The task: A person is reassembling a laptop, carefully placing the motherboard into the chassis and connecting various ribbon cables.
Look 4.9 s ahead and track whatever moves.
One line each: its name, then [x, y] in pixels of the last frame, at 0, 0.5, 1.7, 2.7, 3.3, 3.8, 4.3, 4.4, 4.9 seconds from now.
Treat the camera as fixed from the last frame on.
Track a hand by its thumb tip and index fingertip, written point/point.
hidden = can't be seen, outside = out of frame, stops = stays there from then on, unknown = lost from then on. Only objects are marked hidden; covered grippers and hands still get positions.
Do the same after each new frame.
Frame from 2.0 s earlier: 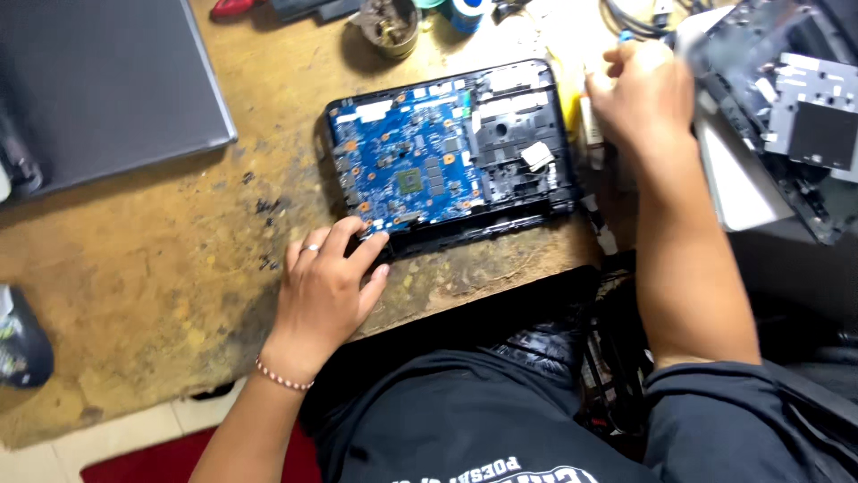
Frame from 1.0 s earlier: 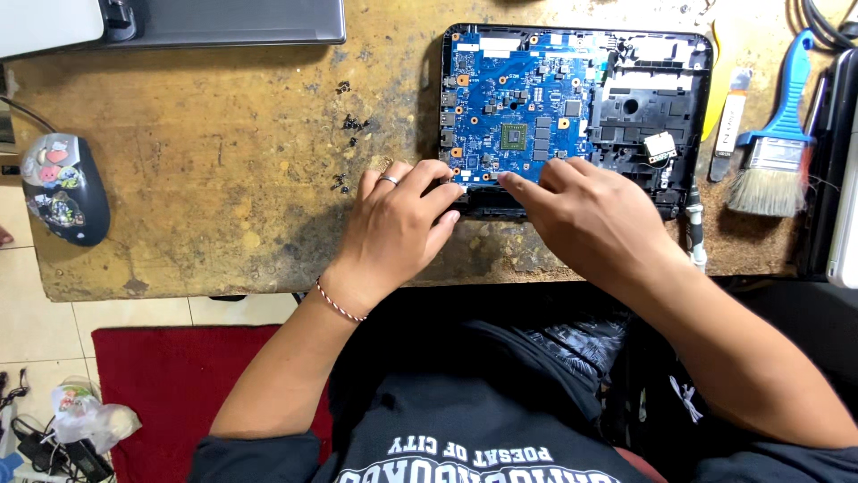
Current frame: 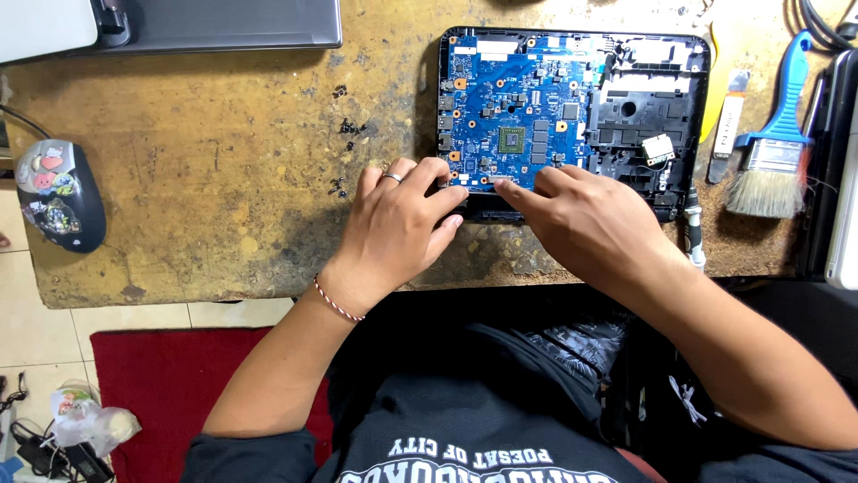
blue laptop motherboard: [517, 114] [517, 114] [519, 116] [520, 114] [529, 111] [537, 97] [529, 110] stops
metal tweezers: [491, 193] [489, 194] [604, 145] [611, 109] [630, 104] [642, 78] [626, 102] [621, 104] [609, 102]
left hand: [456, 220]/[456, 201] [453, 218]/[454, 199] [452, 214]/[458, 179] [460, 223]/[453, 123] [458, 224]/[457, 140] [469, 210]/[467, 203] [480, 225]/[483, 201] [482, 225]/[484, 202] [487, 228]/[490, 206]
right hand: [536, 210]/[501, 181] [513, 199]/[513, 185] [585, 167]/[602, 140] [586, 124]/[603, 121] [592, 107]/[604, 106] [601, 81]/[618, 85] [593, 105]/[611, 107] [590, 107]/[609, 108] [583, 111]/[613, 103]

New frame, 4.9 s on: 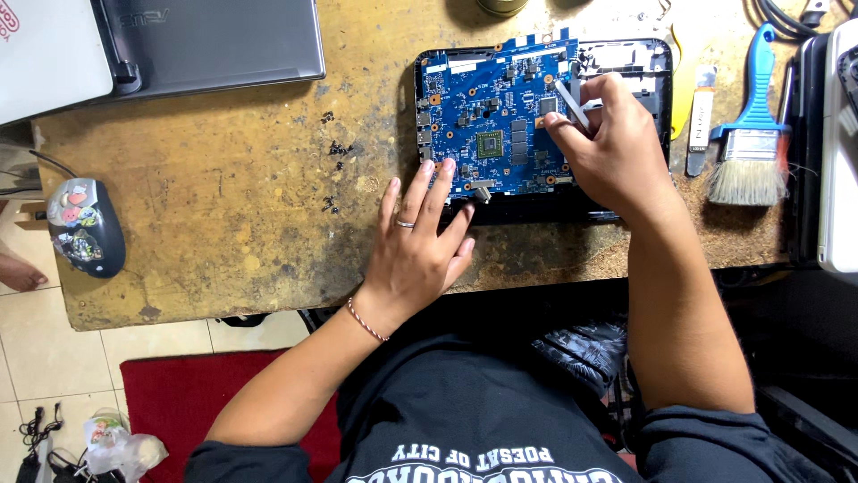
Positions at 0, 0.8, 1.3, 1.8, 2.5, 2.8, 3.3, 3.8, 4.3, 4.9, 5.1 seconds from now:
black laptop bottom chassis: [543, 134] [543, 134] [543, 134] [543, 134] [543, 134] [543, 134] [534, 136] [532, 142] [522, 149] [544, 123] [544, 123]
metal tweezers: [574, 107] [565, 117] [576, 112] [580, 111] [553, 123] [555, 128] [548, 129] [555, 114] [555, 111] [593, 91] [583, 101]
left hand: [469, 233]/[469, 212] [437, 216]/[426, 190] [430, 215]/[420, 188] [433, 195]/[420, 175] [422, 205]/[427, 163] [402, 176]/[422, 148] [483, 138]/[495, 91] [492, 143]/[493, 74] [525, 149]/[503, 58] [414, 175]/[415, 160] [414, 196]/[414, 179]
right hand: [549, 117]/[579, 107] [537, 128]/[581, 112] [541, 136]/[572, 99] [543, 127]/[582, 96] [531, 139]/[567, 104] [532, 143]/[567, 102] [532, 148]/[565, 104] [534, 126]/[558, 98] [537, 123]/[556, 114] [562, 113]/[588, 107] [551, 123]/[587, 130]

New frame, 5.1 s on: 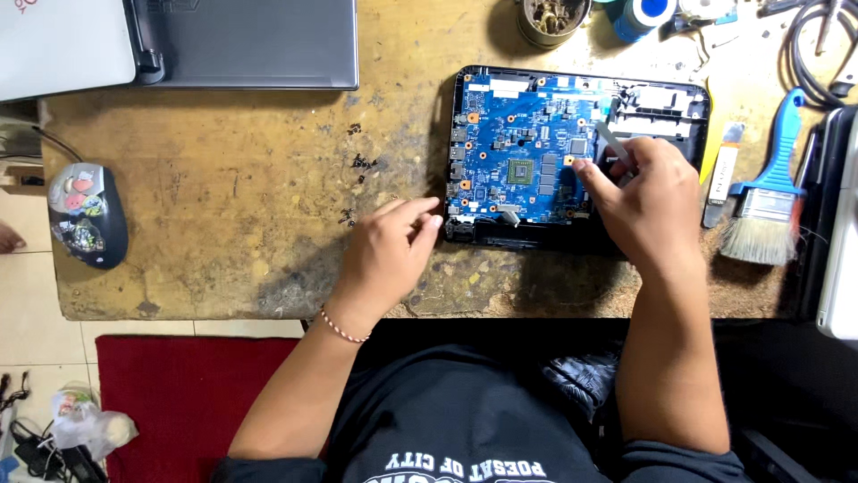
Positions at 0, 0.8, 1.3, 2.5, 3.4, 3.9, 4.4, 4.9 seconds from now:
metal tweezers: [615, 146] [603, 170] [618, 164] [591, 151] [592, 143] [592, 143] [592, 150] [587, 142]
left hand: [437, 222]/[438, 203] [438, 219]/[444, 198] [443, 221]/[449, 195] [444, 218]/[448, 177] [441, 197]/[444, 177] [440, 193]/[446, 169] [451, 180]/[442, 144] [453, 172]/[441, 135]
right hand: [581, 163]/[615, 175] [575, 179]/[618, 166] [577, 172]/[607, 162] [560, 168]/[601, 151] [555, 166]/[605, 164] [552, 167]/[606, 164] [554, 171]/[607, 159] [556, 174]/[600, 149]

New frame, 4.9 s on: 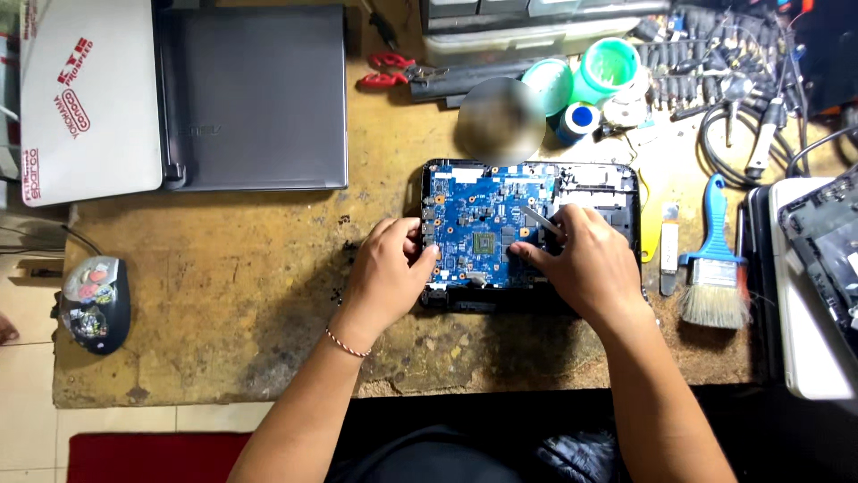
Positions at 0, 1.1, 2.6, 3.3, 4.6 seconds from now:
metal tweezers: [544, 223] [563, 223] [557, 209] [550, 208] [549, 225]
left hand: [429, 252]/[418, 221] [435, 241]/[418, 208] [426, 229]/[420, 205] [434, 250]/[416, 207] [493, 247]/[493, 199]
right hand: [520, 251]/[557, 228] [539, 226]/[541, 216] [527, 228]/[554, 191] [525, 227]/[551, 192] [544, 235]/[560, 201]

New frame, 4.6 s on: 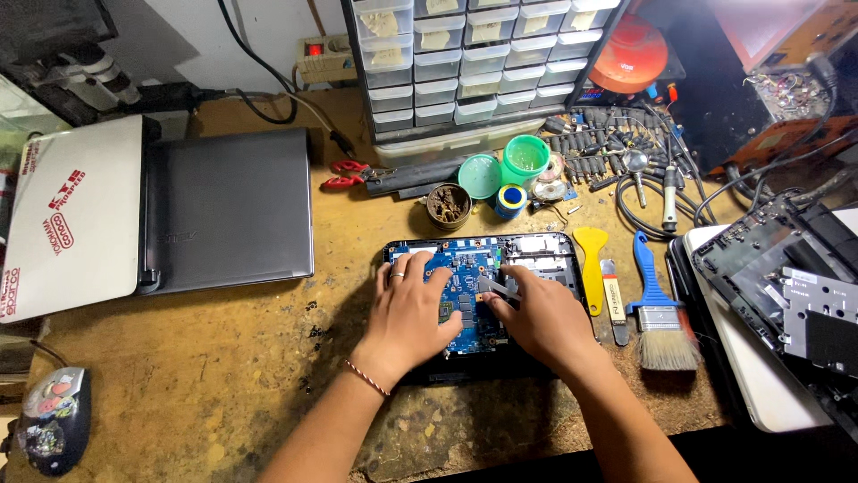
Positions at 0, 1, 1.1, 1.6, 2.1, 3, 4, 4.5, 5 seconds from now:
metal tweezers: [500, 288] [511, 285] [520, 285] [444, 357] [440, 362] [446, 355] [412, 381] [412, 364] [520, 345]
left hand: [453, 316]/[449, 271] [436, 293]/[437, 248] [408, 307]/[415, 276] [396, 367]/[403, 350] [407, 377]/[400, 364] [403, 375]/[409, 363] [381, 360]/[397, 332] [386, 360]/[393, 333] [383, 347]/[394, 324]
right hand: [496, 298]/[507, 267] [499, 293]/[510, 274] [504, 292]/[515, 274] [440, 370]/[438, 352] [448, 368]/[449, 360] [433, 364]/[443, 355] [410, 381]/[408, 356] [422, 367]/[416, 342] [497, 362]/[507, 343]

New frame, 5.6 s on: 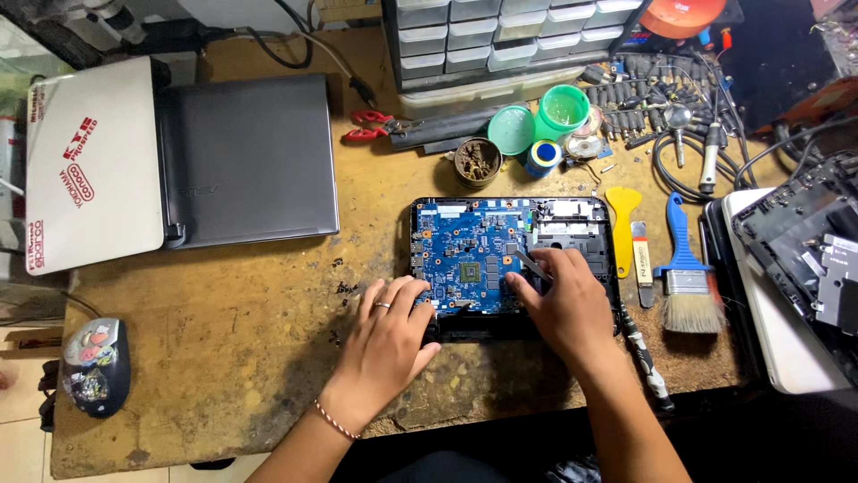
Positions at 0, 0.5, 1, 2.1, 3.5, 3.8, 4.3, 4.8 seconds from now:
metal tweezers: [535, 267] [576, 260] [612, 242] [633, 238] [541, 264] [541, 261] [546, 265] [544, 255]
left hand: [433, 345]/[426, 319] [443, 324]/[423, 275] [417, 259]/[407, 246] [410, 263]/[412, 244] [427, 347]/[425, 340] [427, 344]/[414, 311] [403, 311]/[404, 288] [430, 355]/[441, 329]
right hand: [510, 279]/[533, 257] [554, 255]/[576, 241] [606, 252]/[612, 256] [625, 252]/[628, 261] [517, 282]/[537, 270] [519, 280]/[538, 277] [520, 281]/[546, 246] [518, 269]/[537, 244]

